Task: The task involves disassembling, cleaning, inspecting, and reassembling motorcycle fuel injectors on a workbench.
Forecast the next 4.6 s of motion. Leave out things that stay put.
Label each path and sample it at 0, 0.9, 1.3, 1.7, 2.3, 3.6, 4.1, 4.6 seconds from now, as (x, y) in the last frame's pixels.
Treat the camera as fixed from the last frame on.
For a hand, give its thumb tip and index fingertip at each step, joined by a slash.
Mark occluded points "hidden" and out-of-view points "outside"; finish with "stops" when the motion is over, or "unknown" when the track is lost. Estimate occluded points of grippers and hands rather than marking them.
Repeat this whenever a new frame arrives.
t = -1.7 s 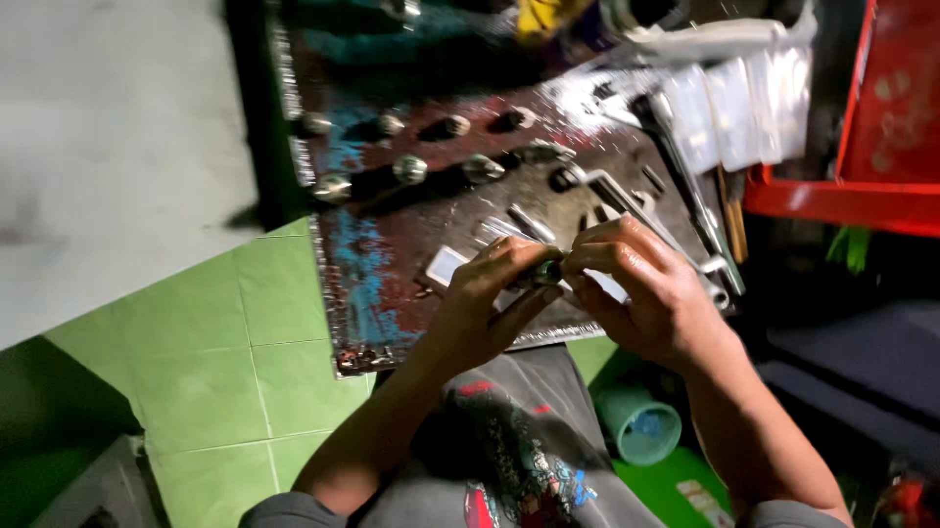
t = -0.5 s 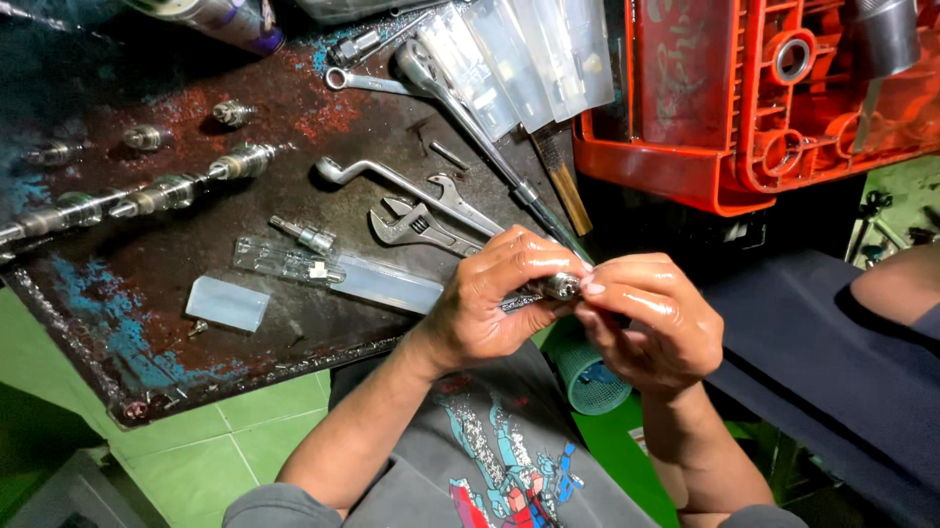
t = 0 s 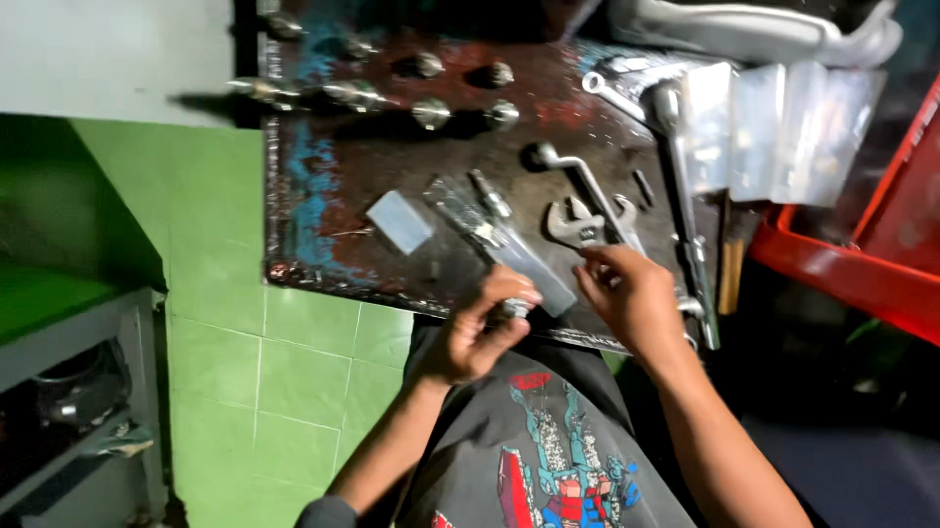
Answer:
metal fuel injector body: (511, 309) (345, 202) (336, 186) stops
dark metal nozzle retaining nut: hidden hidden hidden (346, 237) (491, 259) hidden hidden hidden
left hand: (526, 327)/(538, 298) (327, 195)/(332, 187) (224, 229)/(214, 215) (357, 244)/(351, 226) (495, 271)/(489, 252) (829, 364)/(875, 310) (825, 369)/(870, 314) (815, 359)/(865, 312)
right hand: (578, 271)/(581, 254) outside outside/(236, 1) (401, 191)/(404, 173) (484, 282)/(496, 253) (840, 321)/(889, 317) (821, 320)/(863, 318) (862, 318)/(879, 327)

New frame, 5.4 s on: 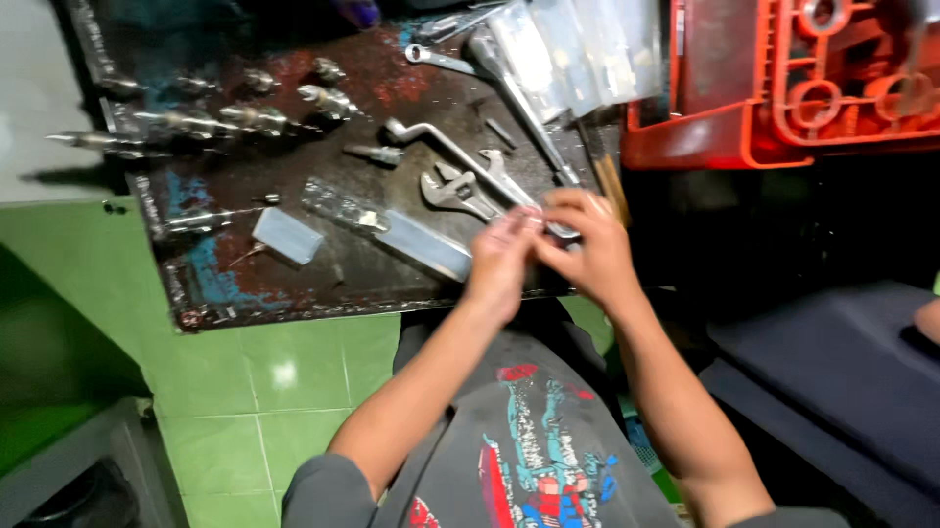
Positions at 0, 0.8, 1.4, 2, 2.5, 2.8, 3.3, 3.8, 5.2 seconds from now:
dark metal nozzle retaining nut: hidden (337, 210) (351, 205) (376, 195) (385, 203) (392, 203) (460, 166) hidden hidden
left hand: (536, 221)/(538, 206) (353, 212)/(350, 192) (362, 207)/(361, 193) (372, 206)/(382, 192) (388, 214)/(396, 198) (395, 209)/(402, 200) (423, 191)/(414, 177) (403, 177)/(399, 162) (377, 229)/(358, 211)
right hand: (534, 236)/(539, 217) (356, 210)/(342, 196) (359, 200)/(355, 194) (387, 198)/(381, 191) (391, 204)/(385, 194) (399, 203)/(394, 197) (464, 166)/(468, 161) outside (395, 210)/(394, 195)

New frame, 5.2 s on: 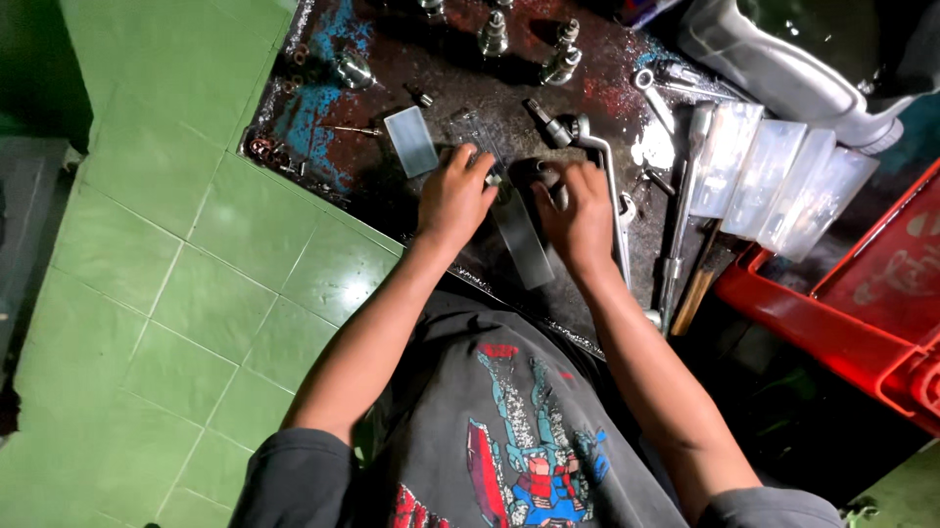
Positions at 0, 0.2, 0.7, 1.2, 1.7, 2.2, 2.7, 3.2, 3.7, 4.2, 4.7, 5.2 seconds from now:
metal fuel injector body: (352, 67) (352, 67) (352, 67) (352, 67) (352, 67) (352, 67) (352, 67) (352, 67) (352, 67) (388, 146) (424, 180) (437, 187)
shiny injector nozzle: hidden hidden (499, 188) hidden hidden hidden hidden (505, 180) (479, 171) (451, 183) (481, 215) (500, 221)
left hand: (490, 189)/(489, 163) (492, 184)/(488, 167) (484, 184)/(490, 164) (496, 206)/(495, 161) (497, 202)/(489, 173) (502, 197)/(489, 183) (496, 175)/(486, 167) (363, 131)/(364, 118) (367, 87)/(339, 37) (395, 166)/(406, 129) (428, 201)/(451, 163) (444, 200)/(465, 169)
right hand: (527, 190)/(541, 179) (504, 215)/(506, 204) (507, 250)/(531, 211) (501, 241)/(513, 205) (496, 229)/(514, 202) (496, 232)/(507, 200) (488, 195)/(497, 172) (486, 183)/(501, 179) (468, 173)/(481, 168) (456, 191)/(464, 172) (491, 221)/(494, 201) (505, 223)/(506, 213)

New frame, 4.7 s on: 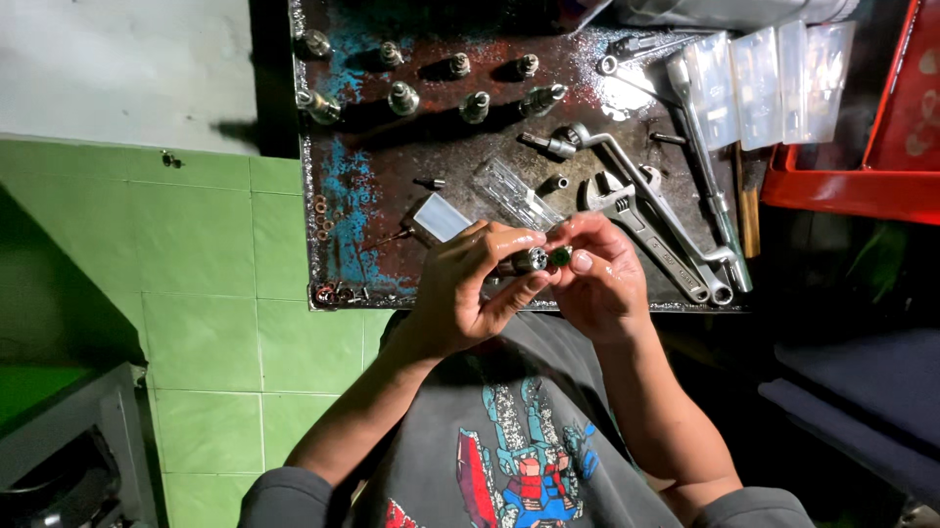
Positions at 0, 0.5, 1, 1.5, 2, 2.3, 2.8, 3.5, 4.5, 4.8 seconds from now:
metal fuel injector body: (521, 263) (537, 263) (538, 266) (448, 259) (479, 255) (488, 256) (484, 262) (489, 256) (507, 251) (514, 240)
small metal sleeve: (557, 183) (557, 183) (557, 183) (542, 205) (517, 242) hidden hidden hidden hidden (560, 215)
shiny injector nozzle: (560, 257) (578, 253) (582, 252) (468, 244) hidden hidden hidden hidden hidden hidden
left hand: (545, 282)/(547, 242) (561, 275)/(564, 242) (563, 278)/(570, 237) (471, 255)/(468, 236) (498, 266)/(490, 247) (513, 273)/(508, 242) (504, 279)/(505, 253) (518, 281)/(520, 252) (545, 267)/(533, 233) (551, 266)/(540, 242)
right hand: (574, 259)/(564, 240) (587, 254)/(579, 244) (564, 263)/(577, 244) (553, 191)/(566, 172) (519, 249)/(509, 229) (520, 254)/(547, 248) (504, 274)/(505, 255) (520, 276)/(505, 264) (525, 249)/(546, 233) (533, 252)/(545, 236)

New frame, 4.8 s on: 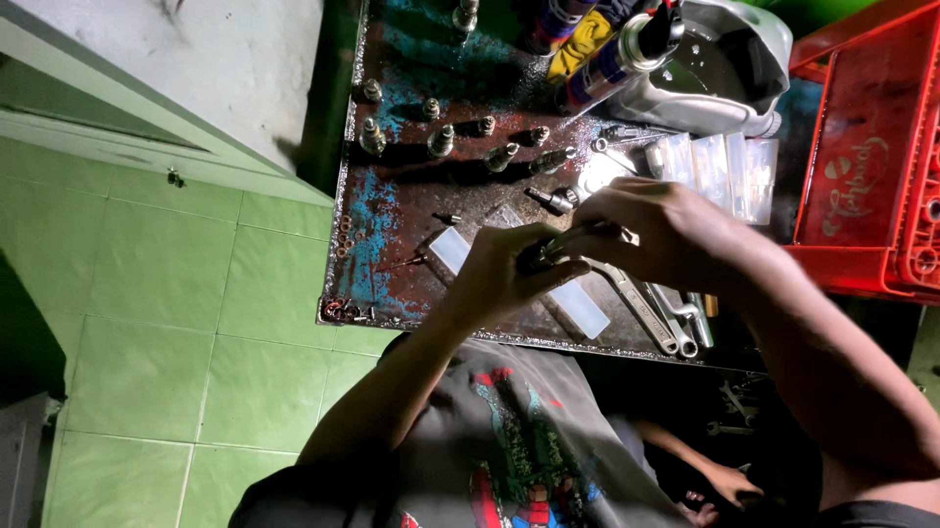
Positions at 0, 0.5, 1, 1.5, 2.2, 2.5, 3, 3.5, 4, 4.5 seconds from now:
metal fuel injector body: (543, 254) (560, 255) (568, 245) (572, 241) (575, 248) (567, 248) (568, 247) (588, 253) (594, 240) (616, 228)
small metal sleeve: (593, 227) (607, 224) (620, 221) (624, 216) hidden hidden hidden hidden hidden hidden
left hand: (580, 271)/(570, 252) (604, 271)/(583, 257) (603, 261)/(595, 232) (605, 257)/(603, 227) (611, 258)/(600, 236) (605, 256)/(597, 236) (607, 263)/(602, 235) (625, 262)/(608, 245) (629, 254)/(620, 230) (648, 249)/(644, 207)
right hand: (575, 250)/(583, 240) (605, 257)/(584, 234) (602, 256)/(634, 223) (616, 244)/(626, 216) (609, 229)/(639, 235) (613, 238)/(640, 234) (610, 230)/(635, 232) (622, 247)/(617, 224) (624, 266)/(604, 205) (744, 184)/(742, 162)

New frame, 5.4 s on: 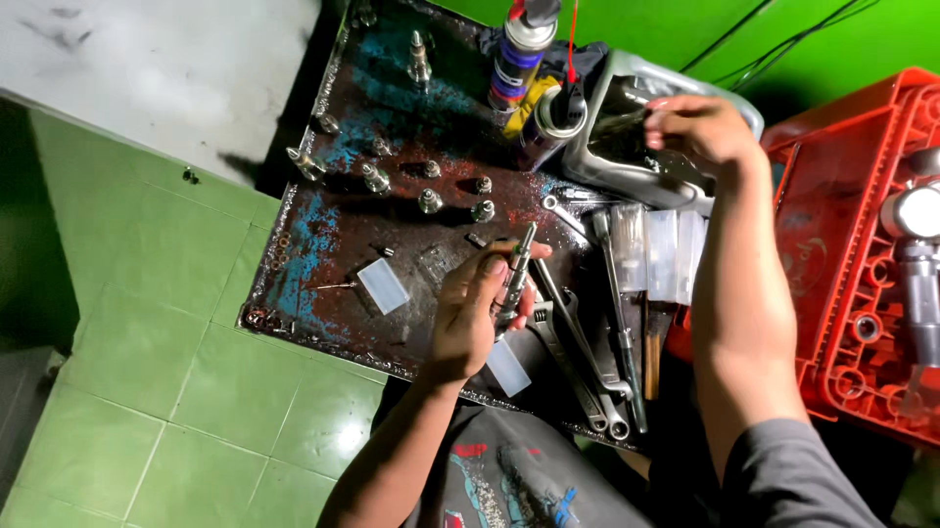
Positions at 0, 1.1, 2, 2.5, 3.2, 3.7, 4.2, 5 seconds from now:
metal fuel injector body: (514, 285) (455, 311) (453, 294) (464, 286) (446, 274) (409, 265) (369, 228) (298, 232)
dark metal nozzle retaining nut: hidden (466, 279) hidden hidden hidden hidden hidden (307, 210)
shiny injector nozzle: (527, 238) hidden hidden hidden hidden hidden hidden (315, 191)
left hand: (501, 260)/(542, 257) (461, 285)/(507, 287) (500, 319)/(491, 300) (508, 309)/(501, 293) (487, 289)/(490, 278) (454, 279)/(445, 278) (403, 231)/(393, 228) (340, 287)/(330, 258)
right hand: (647, 129)/(644, 119) (519, 298)/(497, 279) (499, 294)/(526, 291) (473, 295)/(498, 284) (451, 262)/(505, 256) (419, 232)/(455, 245) (329, 192)/(388, 232) (288, 224)/(282, 178)

